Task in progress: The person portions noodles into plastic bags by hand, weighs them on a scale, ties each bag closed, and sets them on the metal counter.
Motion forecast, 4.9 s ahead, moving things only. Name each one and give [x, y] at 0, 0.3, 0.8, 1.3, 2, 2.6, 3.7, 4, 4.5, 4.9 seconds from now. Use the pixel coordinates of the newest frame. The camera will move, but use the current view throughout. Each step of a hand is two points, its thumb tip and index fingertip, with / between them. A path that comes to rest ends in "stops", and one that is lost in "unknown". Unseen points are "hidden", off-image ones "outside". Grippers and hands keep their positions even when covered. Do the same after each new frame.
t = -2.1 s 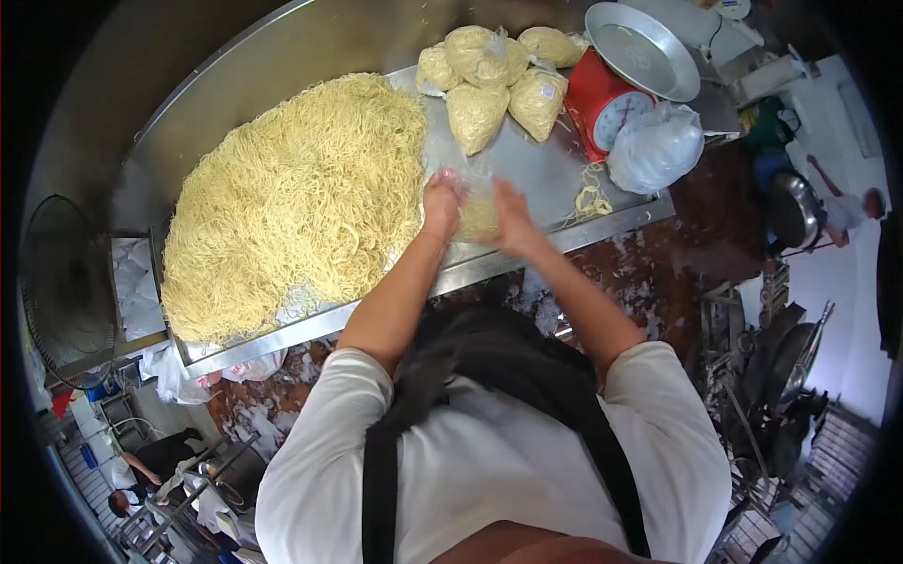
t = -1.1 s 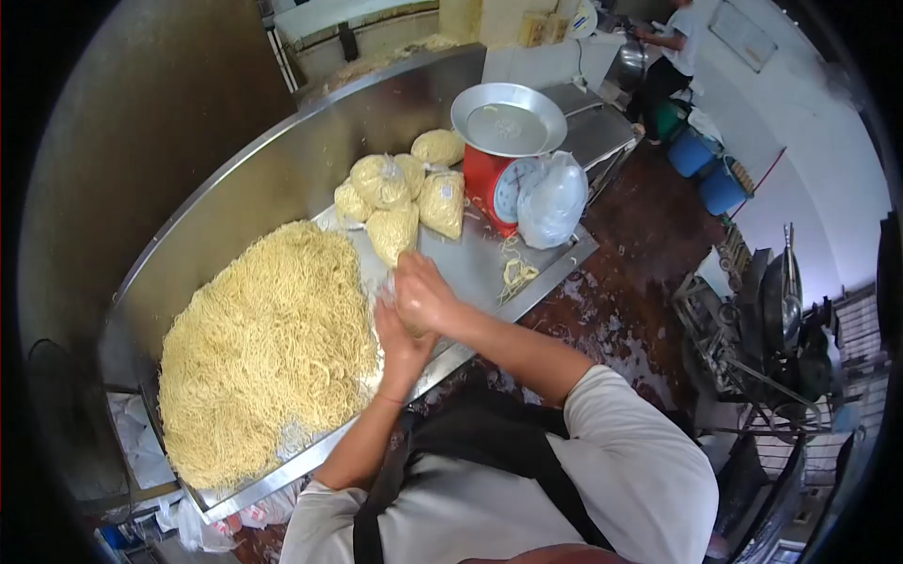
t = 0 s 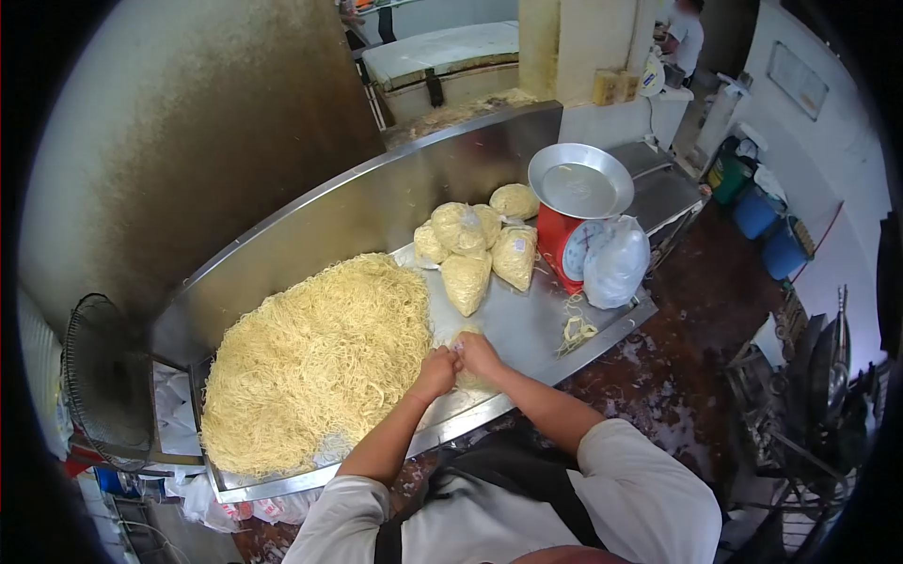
clear plastic bag of noodles: [467, 355] [468, 365] [456, 358] [472, 368] [464, 365] [472, 379] [487, 370] [491, 362] [499, 365] [506, 359]
left hand: [460, 362]/[456, 364] [451, 355]/[446, 353] [442, 351]/[450, 354] [451, 349]/[453, 349] [436, 337]/[445, 338] [436, 351]/[442, 348] [470, 373]/[471, 366] [463, 369]/[464, 362] [482, 356]/[483, 351] [509, 326]/[507, 330]
right hand: [456, 344]/[459, 342] [446, 341]/[443, 330] [454, 356]/[455, 348] [456, 342]/[465, 340] [451, 388]/[456, 346] [451, 353]/[451, 354] [476, 363]/[473, 352] [475, 363]/[471, 350] [488, 357]/[491, 351] [519, 324]/[521, 318]

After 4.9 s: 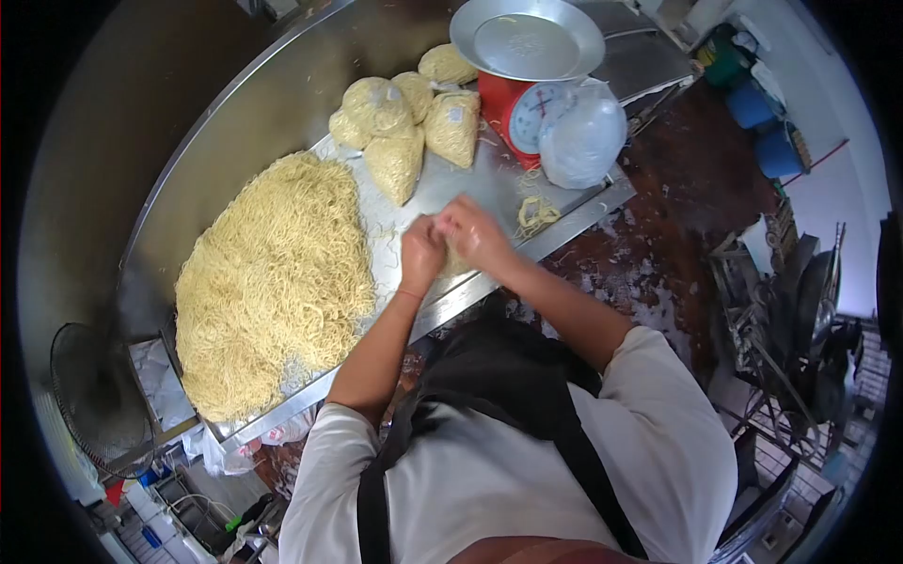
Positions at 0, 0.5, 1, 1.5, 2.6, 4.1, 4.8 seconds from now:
clear plastic bag of noodles: [453, 251] [428, 90] [440, 81] stops
clear plastic bag of noodles: hidden hidden [521, 144] [276, 373] [219, 377] [182, 327] [216, 339]
left hand: [439, 225]/[438, 229] [411, 170]/[384, 141] [312, 333]/[324, 318] [261, 366]/[265, 346] [184, 386]/[189, 374] [210, 347]/[210, 346] [214, 341]/[213, 338]
right hand: [445, 227]/[447, 220] [606, 93]/[611, 91] [572, 155]/[557, 151] [286, 374]/[281, 363] [274, 298]/[250, 280] [189, 321]/[198, 301] [237, 341]/[232, 325]

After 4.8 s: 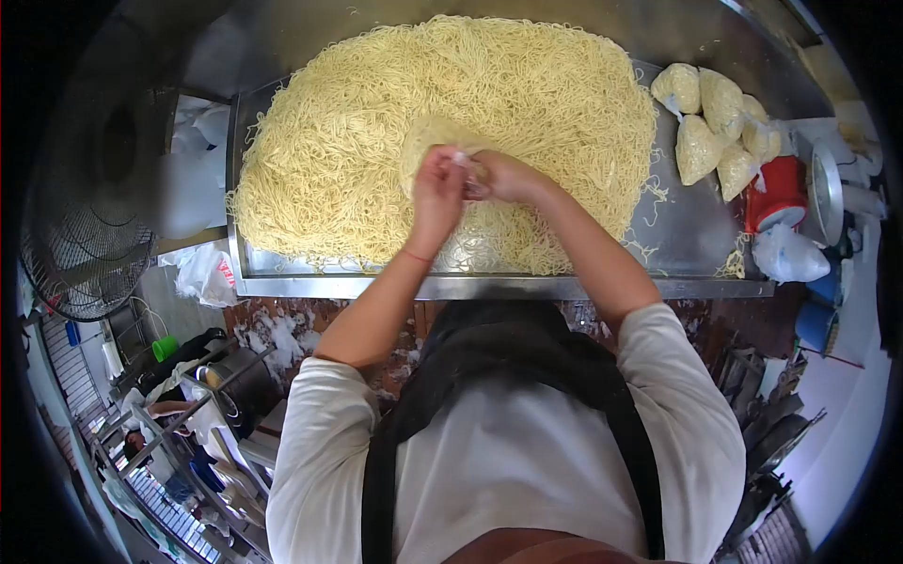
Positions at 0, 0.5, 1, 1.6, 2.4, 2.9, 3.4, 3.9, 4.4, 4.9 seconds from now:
clear plastic bag of noodles: [440, 155] [462, 168] [408, 210] [443, 166] [470, 179] [429, 230] [434, 195] [435, 171] [456, 198] [471, 203]
left hand: [463, 160]/[465, 155] [460, 188]/[478, 155] [415, 190]/[409, 161] [421, 170]/[434, 145] [462, 193]/[472, 155] [425, 210]/[431, 178] [419, 186]/[429, 160] [440, 183]/[427, 176] [402, 164]/[414, 177] [507, 205]/[501, 194]
right hand: [468, 178]/[459, 150] [500, 195]/[492, 157] [496, 148]/[492, 132] [610, 131]/[604, 105] [477, 188]/[465, 172] [475, 169]/[456, 147] [634, 105]/[637, 100] [475, 197]/[478, 165] [491, 196]/[483, 159] [518, 202]/[516, 197]

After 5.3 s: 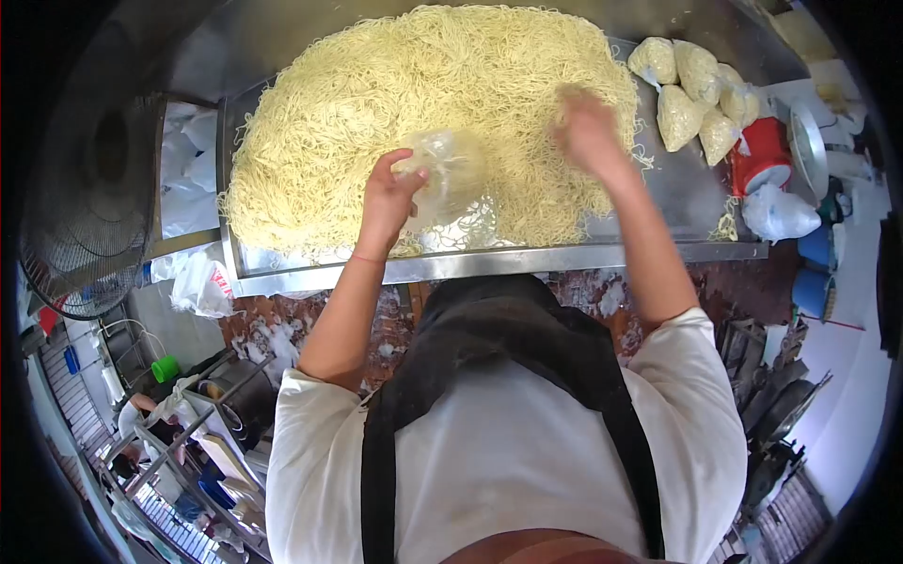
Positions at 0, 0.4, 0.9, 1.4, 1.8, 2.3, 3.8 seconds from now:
clear plastic bag of noodles: [443, 175] [472, 183] [785, 169] [843, 192] [844, 196] [837, 184] [697, 220]
left hand: [421, 169]/[417, 162] [419, 183]/[415, 181] [806, 86]/[794, 81] [850, 162]/[844, 153] [860, 167]/[852, 150] [839, 154]/[834, 153] [689, 196]/[688, 198]
right hand: [549, 130]/[559, 87] [532, 153]/[513, 141] [833, 169]/[829, 154] [855, 220]/[855, 210] [858, 216]/[864, 216] [853, 203]/[854, 199] [686, 228]/[688, 215]

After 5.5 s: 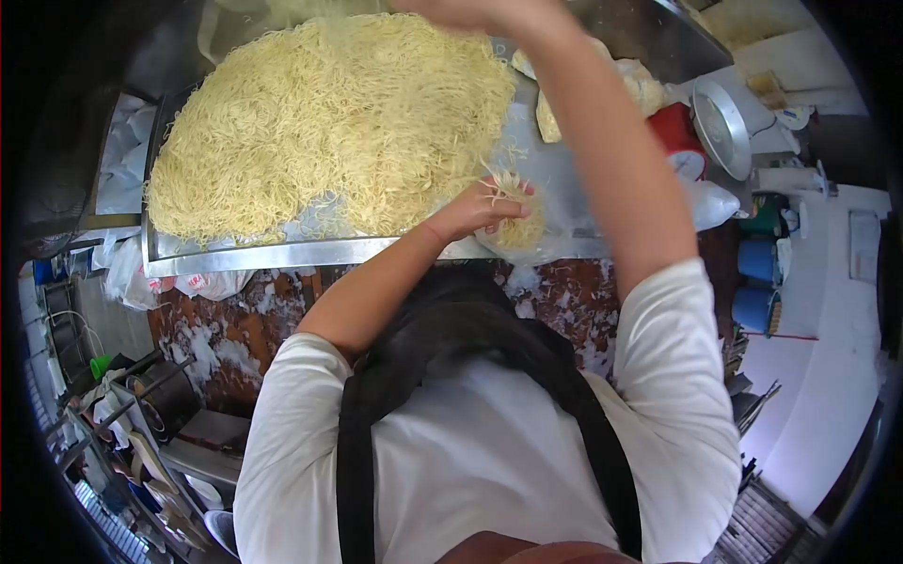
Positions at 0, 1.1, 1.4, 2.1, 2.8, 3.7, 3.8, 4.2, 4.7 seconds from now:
clear plastic bag of noodles: hidden [508, 201] [508, 205] [549, 191] [550, 187] [550, 185] [550, 184] [553, 184] [527, 177]

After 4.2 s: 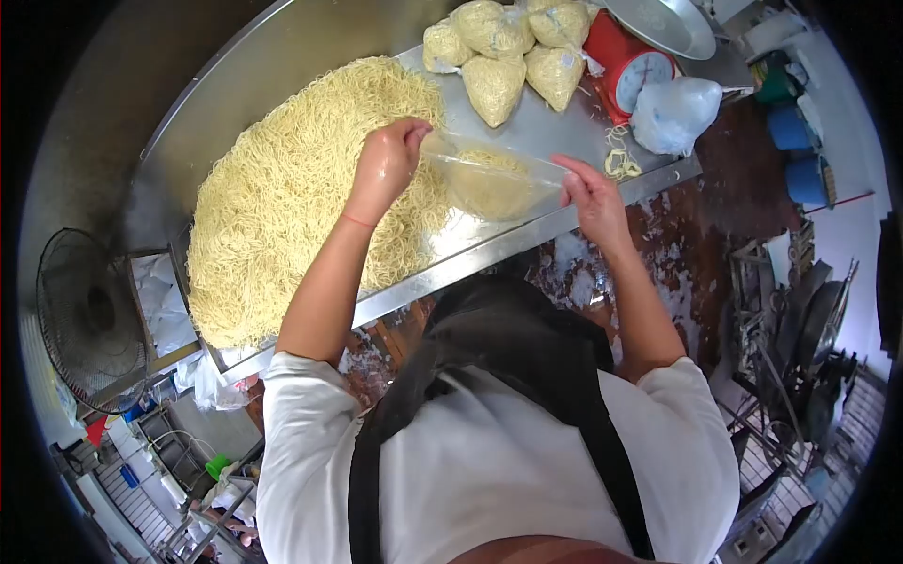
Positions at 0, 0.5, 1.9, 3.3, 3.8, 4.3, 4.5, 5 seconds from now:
clear plastic bag of noodles: [492, 180] [472, 181] [472, 153] [494, 194] [521, 34] outside stops
left hand: [421, 129]/[425, 128] [477, 176]/[463, 136] [491, 180]/[499, 192] [498, 180]/[499, 169] outside [505, 139]/[492, 109] [473, 176]/[462, 148] [465, 194]/[455, 167]
right hand: [560, 182]/[559, 161] [481, 178]/[471, 157] [516, 200]/[511, 199] [506, 166]/[507, 162] [718, 94]/[728, 84] [726, 90]/[726, 87] stops

